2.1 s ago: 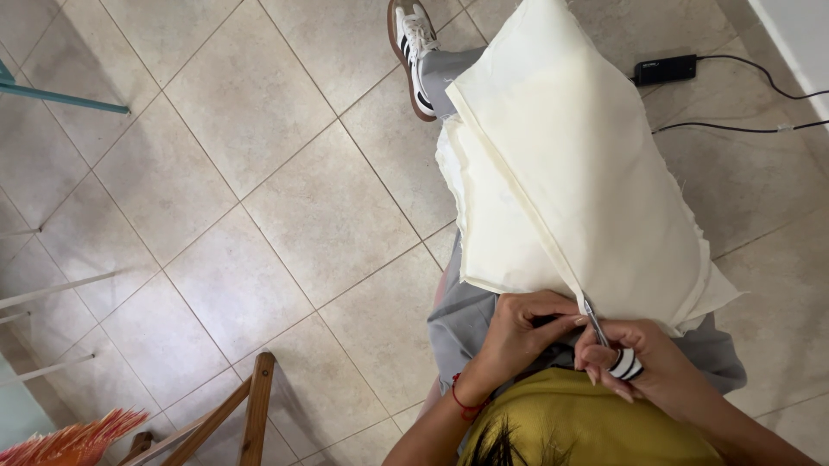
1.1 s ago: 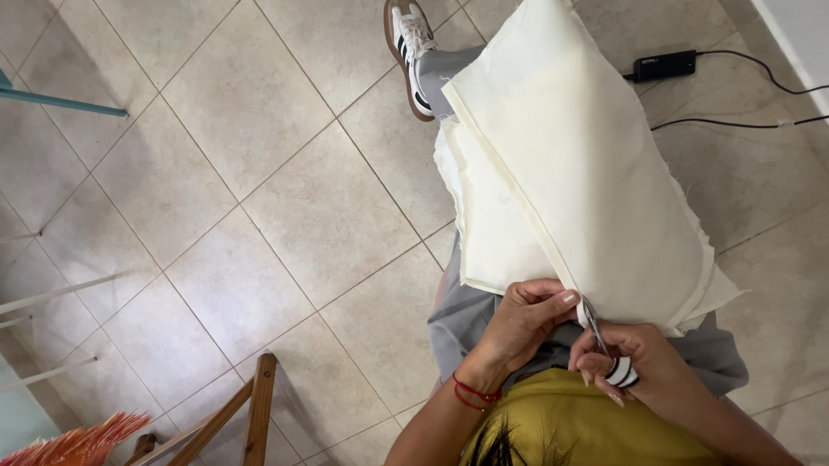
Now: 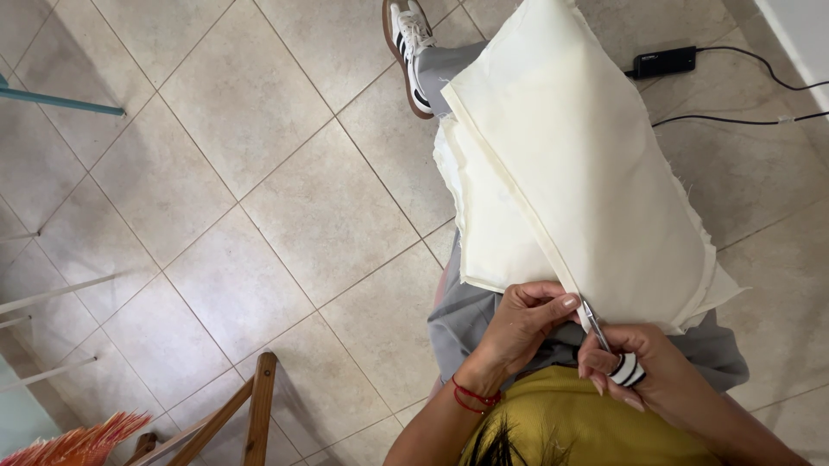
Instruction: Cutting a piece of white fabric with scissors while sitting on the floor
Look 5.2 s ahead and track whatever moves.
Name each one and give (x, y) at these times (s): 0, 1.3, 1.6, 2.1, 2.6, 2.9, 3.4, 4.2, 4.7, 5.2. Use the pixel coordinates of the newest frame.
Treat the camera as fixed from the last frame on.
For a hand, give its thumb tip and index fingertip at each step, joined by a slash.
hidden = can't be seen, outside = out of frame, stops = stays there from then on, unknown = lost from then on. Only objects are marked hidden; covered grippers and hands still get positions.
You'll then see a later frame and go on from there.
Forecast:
small metal scissors: (597, 330) (599, 317) (618, 323) (600, 318) (594, 316) (593, 315) (609, 319) (587, 315) stops
left hand: (575, 301)/(576, 303) (587, 317)/(590, 317) (587, 318)/(589, 316) (572, 291)/(575, 303) (574, 301)/(580, 311) (577, 310)/(585, 313) (577, 310)/(579, 311) (569, 300)/(568, 311) (576, 311)/(582, 310) (575, 312)/(577, 311)
right hand: (582, 348)/(583, 380) (586, 329)/(595, 374) (614, 332)/(619, 384) (594, 330)/(599, 377) (593, 329)/(596, 370) (600, 326)/(600, 372) (614, 328)/(619, 378) (588, 331)/(588, 373) (592, 322)/(592, 364) (582, 328)/(589, 371)

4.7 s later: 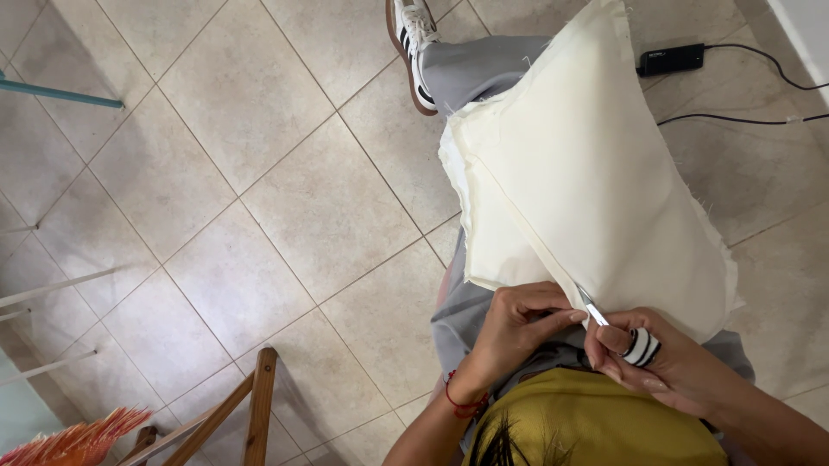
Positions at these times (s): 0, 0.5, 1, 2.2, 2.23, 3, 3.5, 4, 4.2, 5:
small metal scissors: (597, 316) (596, 319) (583, 317) (585, 319) (583, 319) (581, 326) (581, 332) (574, 324) (575, 324) (569, 334)
plain cream hemmed fabric: (600, 188) (599, 190) (598, 192) (600, 207) (600, 206) (598, 213) (598, 221) (596, 223) stops
left hand: (584, 317)/(590, 315) (582, 317)/(585, 316) (558, 290)/(562, 295) (571, 320)/(575, 318) (571, 320)/(576, 318) (554, 311)/(553, 318) (565, 336)/(566, 331) (551, 322)/(552, 317) (533, 301)/(538, 312) (552, 336)/(555, 335)
right hand: (600, 328)/(599, 369) (589, 333)/(596, 376) (573, 337)/(581, 371) (585, 338)/(593, 380) (580, 346)/(594, 381) (582, 352)/(596, 384) (576, 351)/(593, 393) (578, 345)/(589, 387) (585, 351)/(592, 383) (575, 353)/(591, 394)

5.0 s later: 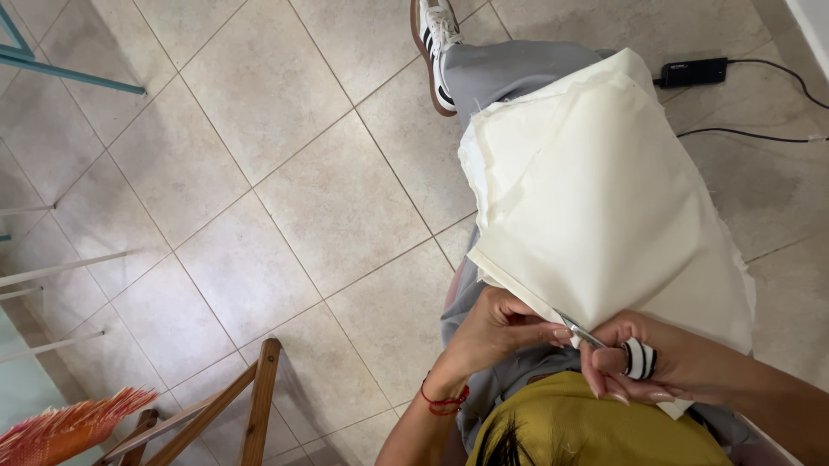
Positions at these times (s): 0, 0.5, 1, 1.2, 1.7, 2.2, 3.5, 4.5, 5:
small metal scissors: (584, 335) (569, 316) (560, 333) (563, 339) (561, 336) (549, 342) (547, 351) (555, 363) (552, 366)
plain cream hemmed fabric: (617, 233) (614, 234) (601, 239) (604, 242) (607, 247) (601, 251) (605, 260) (614, 272) (615, 273)
left hand: (568, 335)/(570, 335) (531, 292)/(533, 294) (534, 322)/(536, 319) (543, 338)/(542, 332) (550, 346)/(549, 335) (510, 326)/(511, 323) (535, 361)/(527, 358) (533, 364)/(535, 355) (518, 354)/(519, 347)
right hand: (590, 353)/(603, 396) (572, 334)/(582, 376) (560, 358)/(571, 390) (567, 363)/(576, 400) (573, 361)/(581, 409) (568, 380)/(571, 412) (559, 378)/(574, 419) (567, 404)/(575, 431) (554, 414)/(557, 426)

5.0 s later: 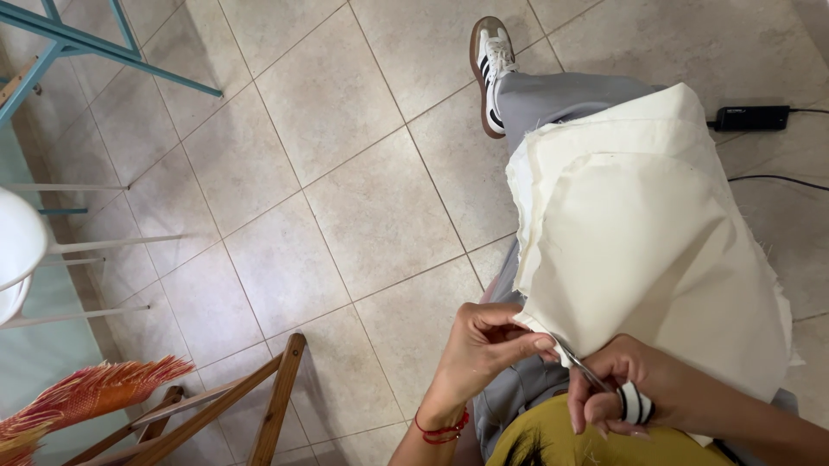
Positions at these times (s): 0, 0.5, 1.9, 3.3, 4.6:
left hand: (551, 345)/(552, 341) (552, 351)/(549, 353) (557, 358)/(557, 354) (552, 357)/(551, 355) (557, 363)/(554, 355)
right hand: (580, 411)/(581, 428) (566, 429)/(578, 434) (564, 421)/(582, 439) (564, 419)/(583, 438) (569, 411)/(582, 428)

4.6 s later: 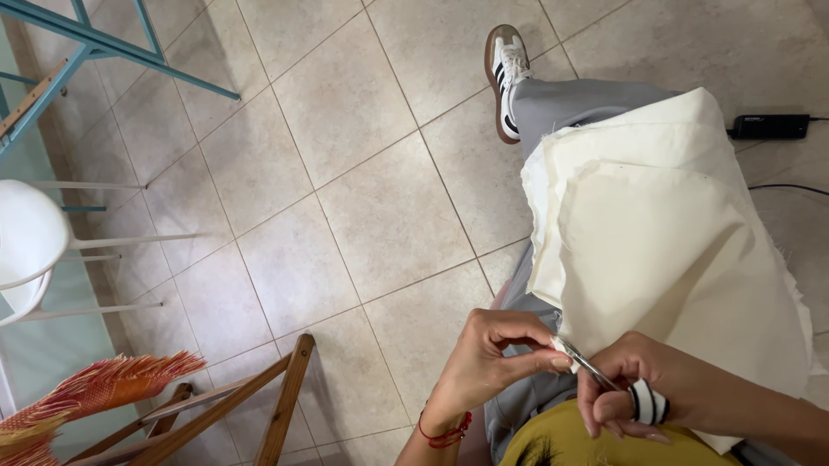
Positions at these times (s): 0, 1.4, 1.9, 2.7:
small metal scissors: (591, 369) (587, 360) (605, 306) (678, 241)
plain cream hemmed fabric: (676, 285) (689, 286) (699, 310) (708, 302)
left hand: (572, 362)/(569, 354) (560, 332)/(563, 337) (542, 309)/(545, 311) (590, 278)/(581, 263)
right hand: (583, 411)/(595, 429) (568, 398)/(579, 417) (593, 310)/(561, 298) (624, 248)/(624, 258)

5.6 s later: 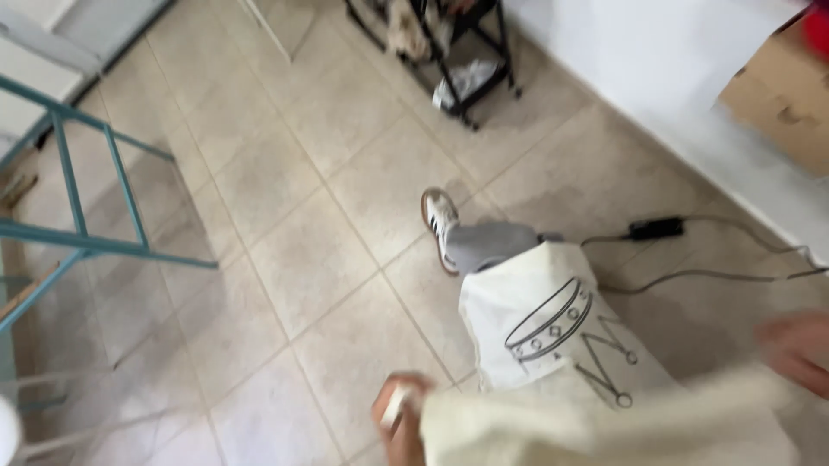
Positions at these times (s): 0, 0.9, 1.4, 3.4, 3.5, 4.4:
small metal scissors: hidden (580, 405) hidden hidden hidden (764, 383)
plain cream hemmed fabric: hidden (601, 417) (596, 426) (584, 434) stops
white fabric with crown print: (557, 324) (557, 324) (557, 324) (596, 334) (617, 342) (610, 337)
right hand: (752, 342)/(743, 345) (583, 425)/(588, 378) (675, 357)/(659, 340) unknown

